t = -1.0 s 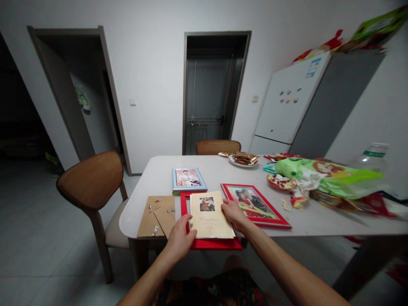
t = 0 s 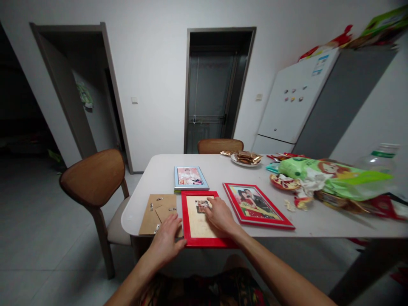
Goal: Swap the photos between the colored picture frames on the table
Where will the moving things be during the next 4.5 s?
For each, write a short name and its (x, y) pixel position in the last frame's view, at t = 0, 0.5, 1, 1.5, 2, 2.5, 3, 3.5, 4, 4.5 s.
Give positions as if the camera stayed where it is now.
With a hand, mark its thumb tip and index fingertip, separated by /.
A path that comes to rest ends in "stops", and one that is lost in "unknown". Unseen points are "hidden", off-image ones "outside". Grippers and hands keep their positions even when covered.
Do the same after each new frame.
brown backing board with stand: (159, 214) (159, 212) (203, 216) (208, 215) (206, 216) (206, 216) (207, 216) (205, 214) (200, 216) (198, 215)
left hand: (183, 241)/(182, 220) (156, 232)/(157, 217) (204, 239)/(202, 224) (203, 234)/(201, 227) (204, 242)/(199, 229) (206, 248)/(198, 227) (205, 247)/(199, 228) (205, 248)/(199, 226) (203, 249)/(199, 227) (203, 251)/(197, 228)
right hand: (206, 206)/(207, 200) (168, 230)/(166, 214) (223, 230)/(214, 216) (221, 233)/(215, 219) (217, 231)/(212, 219) (215, 212)/(215, 215) (209, 236)/(201, 233) (205, 225)/(197, 218) (191, 213)/(187, 214) (194, 199)/(194, 200)

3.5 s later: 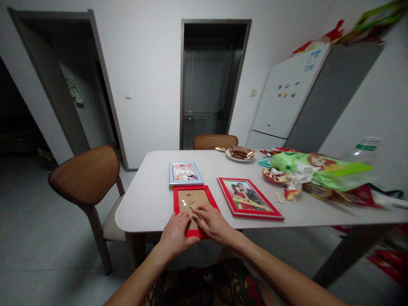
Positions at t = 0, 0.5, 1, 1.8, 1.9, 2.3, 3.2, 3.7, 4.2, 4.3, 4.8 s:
red picture frame: (198, 211) (197, 211) (195, 211) (196, 213) (196, 213) (204, 193) (249, 193) stops
brown backing board with stand: (195, 208) (195, 211) (194, 211) (195, 213) (196, 212) (202, 191) hidden hidden hidden hidden hidden
light blue picture frame: (185, 173) (185, 173) (185, 173) (185, 173) (185, 173) (185, 173) (185, 173) (185, 173) (185, 177) (185, 181) (201, 181)
left hand: (199, 241)/(193, 221) (197, 242)/(193, 222) (197, 245)/(191, 223) (199, 250)/(197, 227) (198, 246)/(199, 224) (204, 215)/(201, 210) (244, 211)/(238, 194) (201, 196)/(196, 185) (185, 190)/(182, 189) (181, 188)/(181, 189) (194, 200)/(195, 187)
right hand: (199, 219)/(191, 212) (185, 208)/(181, 210) (188, 194)/(189, 196) (192, 190)/(191, 192) (198, 190)/(196, 191) (207, 206)/(197, 209) (263, 191)/(264, 187) (215, 184)/(213, 178) (191, 191)/(189, 186) (190, 196)/(189, 191) (211, 176)/(207, 173)

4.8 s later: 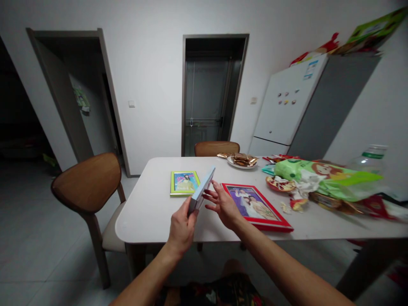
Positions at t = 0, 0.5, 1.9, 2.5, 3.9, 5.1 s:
light blue picture frame: (202, 190) (201, 223) (196, 224) (194, 224) (194, 223) (199, 222)
brown backing board with stand: hidden (202, 221) (195, 222) (191, 222) (191, 222) (170, 214)
left hand: (195, 210)/(196, 197) (213, 258)/(215, 237) (194, 259)/(191, 244) (195, 257)/(191, 247) (195, 259)/(192, 243) (159, 214)/(154, 206)
right hand: (213, 185)/(208, 181) (217, 219)/(211, 211) (207, 212)/(206, 205) (180, 220)/(181, 219) (189, 204)/(187, 202) (198, 213)/(197, 203)

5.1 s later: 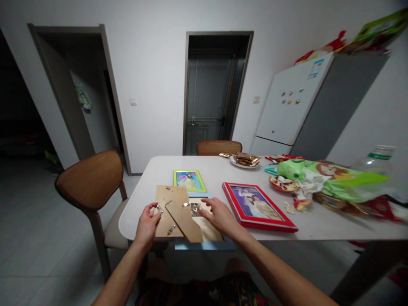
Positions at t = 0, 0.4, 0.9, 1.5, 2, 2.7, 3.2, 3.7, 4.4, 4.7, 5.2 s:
pink couple photo with cream back: (204, 218) (204, 218) (202, 213) (174, 212) (174, 217) (178, 198) (201, 212) (203, 218) (203, 219) (204, 220) hidden
brown backing board with stand: (176, 212) (159, 218) (156, 221) (156, 221) (156, 221) (156, 221) (156, 221) (156, 221) (159, 221) (158, 218) (198, 219)
left hand: (163, 212)/(158, 205) (148, 217)/(147, 210) (204, 233)/(200, 212) (161, 217)/(158, 205) (158, 230)/(157, 225) (174, 220)/(177, 204) (184, 219)/(179, 207) (194, 243)/(194, 231) (158, 248)/(159, 224) (147, 239)/(148, 222) (192, 242)/(192, 226)
right hand: (202, 211)/(201, 202) (218, 216)/(217, 205) (216, 206)/(214, 192) (220, 210)/(219, 201) (217, 214)/(217, 207) (184, 199)/(186, 185) (209, 208)/(204, 196) (212, 208)/(209, 204) (183, 222)/(183, 212) (161, 242)/(160, 224) (218, 235)/(205, 220)

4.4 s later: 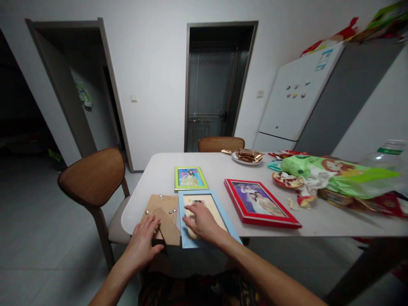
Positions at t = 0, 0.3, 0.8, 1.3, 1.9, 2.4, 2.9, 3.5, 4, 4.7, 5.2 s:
brown backing board with stand: (161, 218) (160, 215) (200, 216) (201, 216) (202, 216) (203, 216) (202, 216) (200, 217) (199, 218) (198, 219) (206, 213)
left hand: (160, 245)/(161, 221) (150, 235)/(150, 219) (194, 239)/(194, 223) (202, 245)/(200, 231) (202, 251)/(198, 239) (201, 250)/(197, 239) (200, 249)/(196, 239) (199, 251)/(195, 240) (198, 253)/(193, 242) (197, 256)/(195, 232) (204, 244)/(209, 232)
right hand: (185, 219)/(185, 209) (163, 238)/(162, 221) (220, 232)/(207, 217) (221, 236)/(208, 222) (213, 212)/(213, 216) (215, 218)/(211, 213) (209, 241)/(201, 237) (193, 220)/(188, 219) (194, 209)/(189, 206) (195, 197)/(196, 198) (219, 192)/(216, 191)

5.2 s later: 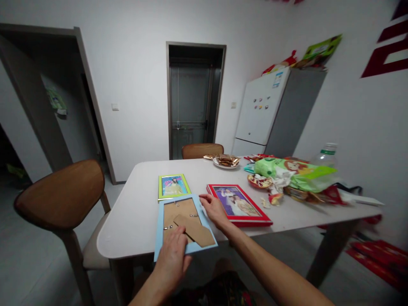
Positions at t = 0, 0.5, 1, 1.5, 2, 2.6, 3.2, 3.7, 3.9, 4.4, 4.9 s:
light blue picture frame: (184, 224) (214, 192) (237, 195) (237, 199) stops
pink couple photo with cream back: hidden (214, 189) (237, 194) (236, 198) stops
lime green picture frame: (173, 186) (173, 186) (173, 186) (176, 183) (174, 205) (179, 198) (182, 221) stops
left hand: (186, 256)/(191, 241) (210, 197)/(197, 185) (234, 210)/(229, 201) (194, 196)/(187, 188) (185, 232)/(180, 221) (180, 221)/(179, 207) (167, 248)/(160, 231) (176, 252)/(176, 243) (176, 252)/(176, 244) (176, 252)/(176, 241) (176, 253)/(177, 234)
right hand: (200, 198)/(197, 198) (227, 198)/(222, 199) (255, 195)/(253, 190) (204, 203)/(199, 198) (203, 216)/(201, 205) (197, 206)/(193, 198) (187, 231)/(178, 225) (186, 239)/(180, 235) (183, 238)/(179, 238) (201, 220)/(195, 218) (195, 212)/(195, 214)

